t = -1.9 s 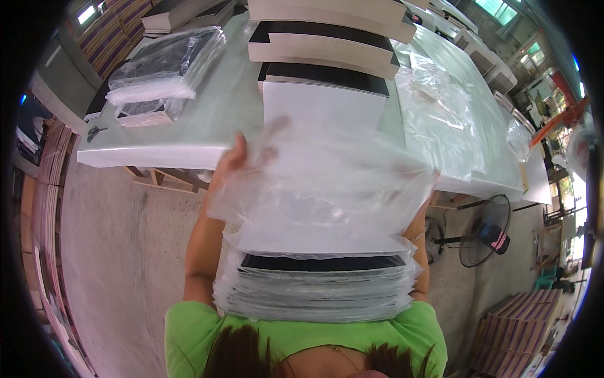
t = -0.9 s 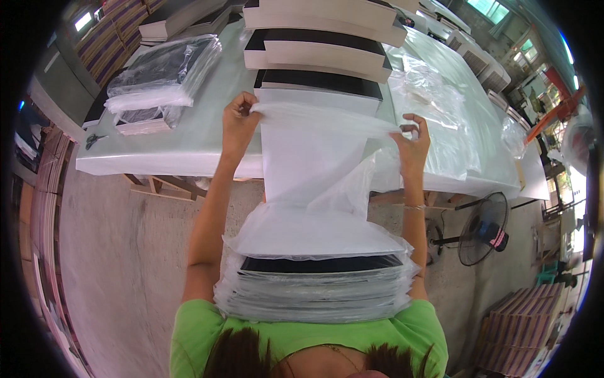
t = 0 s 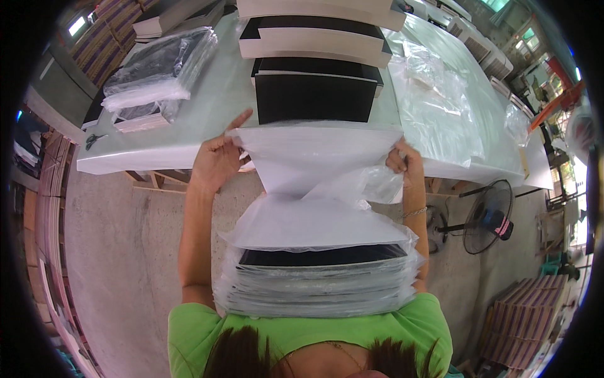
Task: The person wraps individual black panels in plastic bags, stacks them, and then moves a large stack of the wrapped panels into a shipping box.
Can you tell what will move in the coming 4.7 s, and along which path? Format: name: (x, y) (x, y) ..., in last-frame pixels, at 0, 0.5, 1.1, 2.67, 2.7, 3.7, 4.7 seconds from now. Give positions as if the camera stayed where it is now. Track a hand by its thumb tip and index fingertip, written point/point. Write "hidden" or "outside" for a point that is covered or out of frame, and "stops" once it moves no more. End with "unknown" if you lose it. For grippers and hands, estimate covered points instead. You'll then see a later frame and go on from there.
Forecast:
black and white panel: (316, 163) (313, 223) stops
clear plastic bag: (316, 142) (313, 227) (317, 224) stops
clear plastic bag: hidden hidden (393, 161) (318, 163) (320, 163) (341, 165) (343, 177)
left hand: (233, 135)/(250, 116) (261, 199)/(269, 201) (378, 162)/(377, 154) (312, 152)/(310, 157) (313, 152)/(311, 157) (261, 129)/(271, 132) (332, 156)/(327, 163)
right hand: (396, 144)/(392, 132) (357, 198)/(354, 196) (462, 100)/(416, 72) (377, 113)/(379, 107) (371, 119)/(373, 113) (433, 216)/(435, 211) (343, 169)/(345, 149)

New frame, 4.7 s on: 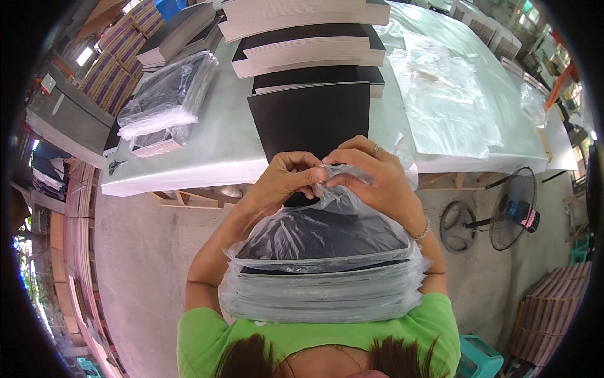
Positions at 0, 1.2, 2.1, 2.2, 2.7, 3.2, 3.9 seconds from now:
clear plastic bag: (338, 187) (337, 186) (338, 164) (338, 165) (327, 171) (326, 170) (319, 156)
left hand: (323, 167)/(323, 174) (322, 157)/(322, 165) (314, 166)/(309, 156) (317, 159)/(315, 148) (332, 152)/(331, 156) (326, 148)/(325, 156) (307, 142)/(308, 147)
right hand: (338, 179)/(335, 160) (335, 167)/(335, 157) (353, 137)/(356, 135) (351, 139)/(354, 136) (353, 147)/(345, 134) (346, 154)/(334, 140) (356, 157)/(352, 149)

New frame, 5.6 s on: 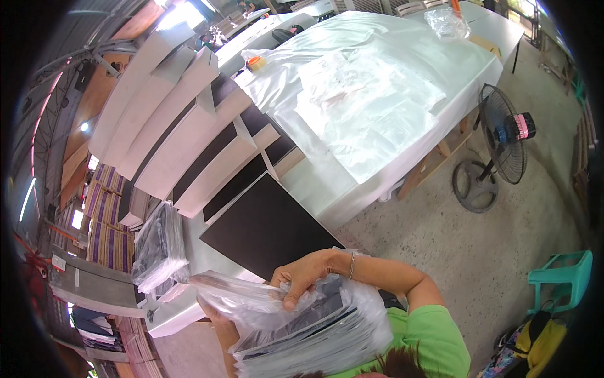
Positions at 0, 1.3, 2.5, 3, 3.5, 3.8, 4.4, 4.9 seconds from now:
black and white panel: (267, 230) (267, 230) (267, 243) (265, 266) (293, 291) (305, 299) (309, 303) (309, 303)
clear plastic bag: (247, 295) (256, 264) (240, 232) (236, 257) (283, 292) (298, 299) (309, 305) (309, 305)
clear plastic bag: hidden hidden (296, 246) (310, 265) (355, 274) (376, 252) (404, 219) (270, 266)
left hand: (199, 282)/(207, 270) (182, 317)/(180, 304) (218, 261)/(205, 233) (209, 283)/(195, 262) (238, 320)/(233, 297) (250, 312)/(255, 295) (289, 292)/(286, 285) (285, 285)/(276, 237)
right hand: (284, 308)/(276, 304) (314, 222)/(285, 235) (303, 180)/(270, 167) (310, 194)/(296, 184) (351, 238)/(346, 222) (358, 246)/(353, 239) (407, 166)/(406, 164) (235, 223)/(229, 197)

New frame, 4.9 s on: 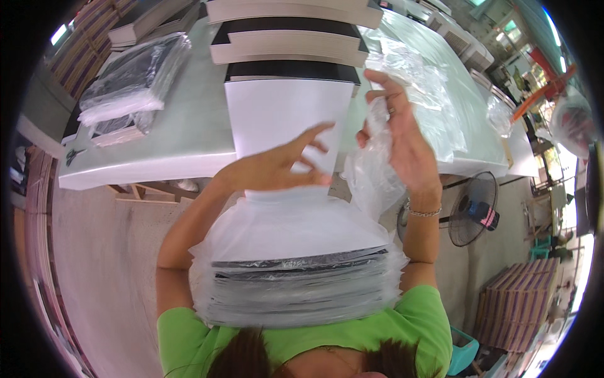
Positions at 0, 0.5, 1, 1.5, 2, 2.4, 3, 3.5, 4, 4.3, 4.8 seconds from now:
clear plastic bag: (373, 165) (318, 145) (292, 157) (295, 165) (271, 184) (244, 159) (238, 164) (240, 165) (262, 164) (207, 168) (294, 155)
left hand: (321, 193)/(330, 141) (277, 164)/(279, 137) (265, 122)/(269, 137) (260, 150)/(260, 150) (288, 169)/(287, 173) (295, 164)/(297, 164) (302, 171)/(296, 162) (300, 172)/(299, 161) (235, 139)/(241, 141) (279, 135)/(271, 118) (219, 147)/(238, 145)
right hand: (409, 109)/(371, 77) (339, 137)/(340, 88) (327, 145)/(322, 101) (326, 152)/(322, 106) (306, 173)/(294, 140) (308, 166)/(297, 143) (310, 160)/(305, 154) (305, 162)/(309, 160) (354, 113)/(353, 114) (306, 121)/(305, 118) (383, 109)/(362, 105)

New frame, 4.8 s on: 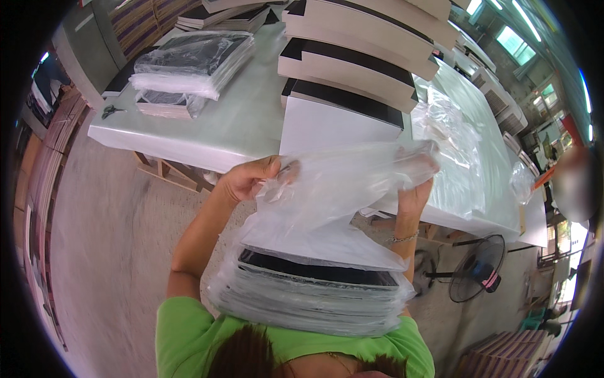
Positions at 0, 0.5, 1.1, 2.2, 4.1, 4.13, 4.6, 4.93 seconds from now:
black and white panel: (335, 142) (335, 142) (335, 142) (329, 200) (316, 253) stops
clear plastic bag: (340, 180) (344, 163) (348, 132) (328, 195) (316, 254) stops
clear plastic bag: hidden hidden hidden hidden (444, 165) (446, 164) (433, 167) (378, 183)
left hand: (276, 152)/(292, 156) (258, 121)/(286, 115) (272, 115)/(275, 103) (259, 171)/(275, 166) (240, 193)/(240, 191) (238, 189)/(239, 187) (362, 169)/(368, 123) (315, 160)/(318, 161)
right hand: (424, 160)/(408, 152) (427, 185)/(405, 165) (409, 163)/(410, 146) (397, 200)/(389, 189) (436, 165)/(437, 169) (439, 164)/(440, 167) (405, 149)/(405, 147) (436, 156)/(434, 164)

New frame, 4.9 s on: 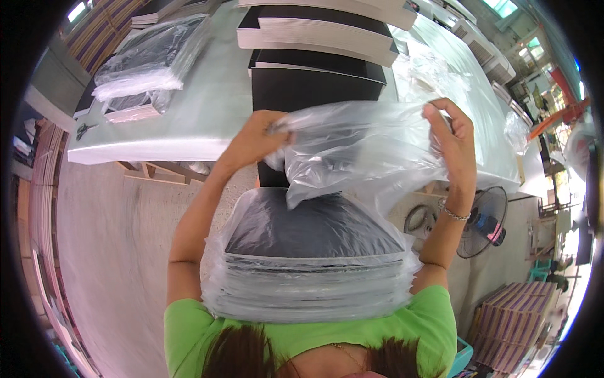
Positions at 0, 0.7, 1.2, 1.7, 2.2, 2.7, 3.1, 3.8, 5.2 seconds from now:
clear plastic bag: (363, 146) (351, 155) (346, 160) (329, 170) (288, 178) (291, 168) (275, 160) (301, 156) (338, 143)
left hand: (290, 131)/(294, 132) (273, 148)/(282, 153) (276, 170)/(280, 174) (310, 168)/(310, 172) (318, 177)/(317, 174) (299, 153)/(304, 162) (318, 153)/(316, 165) (269, 124)/(274, 126) (248, 145)/(260, 117)
right hand: (427, 109)/(425, 118) (430, 131)/(426, 137) (429, 141)/(426, 145) (362, 153)/(360, 140) (332, 179)/(324, 162) (342, 173)/(344, 167) (336, 161)/(338, 154) (362, 148)/(361, 145) (444, 157)/(418, 134)

